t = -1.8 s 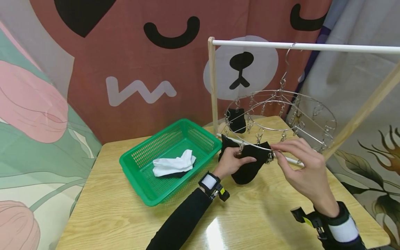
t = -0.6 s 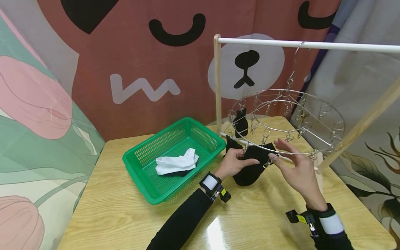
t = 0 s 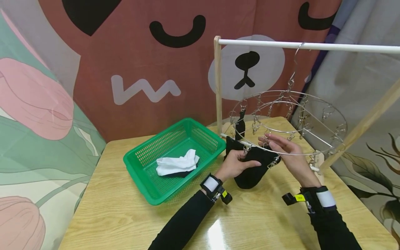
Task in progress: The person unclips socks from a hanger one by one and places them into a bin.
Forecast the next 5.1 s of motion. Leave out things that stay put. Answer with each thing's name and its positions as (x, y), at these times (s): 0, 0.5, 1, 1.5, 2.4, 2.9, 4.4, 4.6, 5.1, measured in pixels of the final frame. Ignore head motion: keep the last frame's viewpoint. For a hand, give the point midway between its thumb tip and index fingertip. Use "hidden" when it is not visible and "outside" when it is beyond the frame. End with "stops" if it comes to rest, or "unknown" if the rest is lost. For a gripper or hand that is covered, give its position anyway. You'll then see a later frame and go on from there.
black sock: (254, 168) (255, 169) (257, 171) (251, 176) (237, 169) (202, 145) (179, 157) (181, 160) (170, 170)
left hand: (259, 165) (257, 166) (262, 167) (260, 172) (235, 171) (209, 140) (178, 160) (182, 165) (193, 148)

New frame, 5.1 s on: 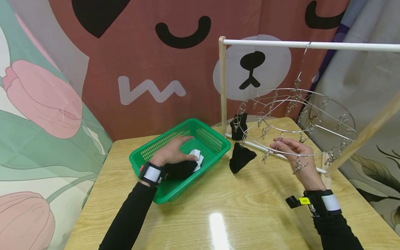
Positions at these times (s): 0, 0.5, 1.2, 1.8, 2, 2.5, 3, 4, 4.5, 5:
left hand: (197, 148) (226, 143) (263, 146) (263, 147) (263, 147) (268, 149) (272, 151) (252, 139) (253, 140) (255, 141)
right hand: (277, 142) (278, 142) (278, 143) (271, 151) (264, 166) (263, 174) (280, 156) (294, 155) (289, 153) (277, 154)

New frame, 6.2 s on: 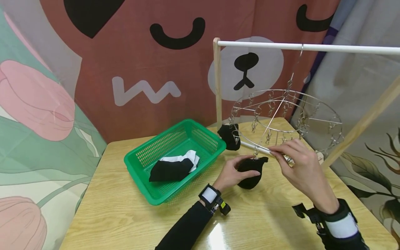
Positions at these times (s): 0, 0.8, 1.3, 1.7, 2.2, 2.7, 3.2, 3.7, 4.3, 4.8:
black sock: (251, 172) (248, 183) (247, 184) (246, 185) (245, 186) (245, 186) (242, 188) (225, 176) (193, 141) (171, 134)
left hand: (258, 165) (256, 180) (254, 182) (254, 183) (253, 182) (253, 184) (249, 187) (233, 176) (198, 138) (174, 131)
right hand: (274, 152) (275, 152) (259, 163) (258, 158) (254, 157) (253, 160) (256, 158) stops

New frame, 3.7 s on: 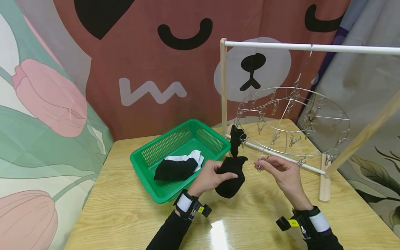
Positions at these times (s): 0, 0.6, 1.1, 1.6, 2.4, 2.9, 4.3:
black sock: (231, 177) (199, 141) (177, 134) (182, 148) (177, 165) stops
left hand: (238, 177) (203, 138) (180, 131) (177, 146) (196, 151) (226, 140) (257, 143)
right hand: (263, 162) (261, 162) (262, 162) (262, 162) (263, 163) (265, 164) (281, 168)

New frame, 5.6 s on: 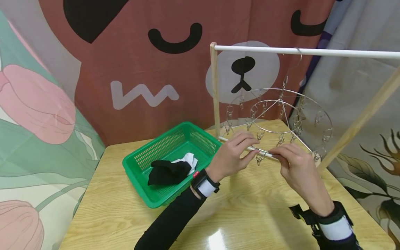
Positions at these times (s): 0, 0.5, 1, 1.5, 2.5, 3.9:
black sock: (244, 166) (244, 166) (244, 166) (244, 166) (244, 166) (249, 181)
left hand: (261, 147) (239, 132) (238, 135) (242, 138) (235, 146) (257, 178)
right hand: (275, 153) (286, 153) (286, 152) (267, 152) (268, 151) (263, 154)

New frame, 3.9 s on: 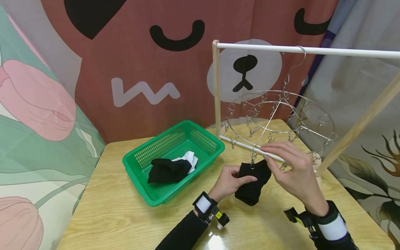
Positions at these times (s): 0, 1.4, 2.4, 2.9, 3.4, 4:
black sock: (253, 182) (245, 182) (229, 183) (204, 160) (169, 133) (172, 133)
left hand: (258, 178) (254, 177) (237, 178) (212, 158) (176, 129) (172, 136)
right hand: (265, 154) (249, 156) (253, 154) stops

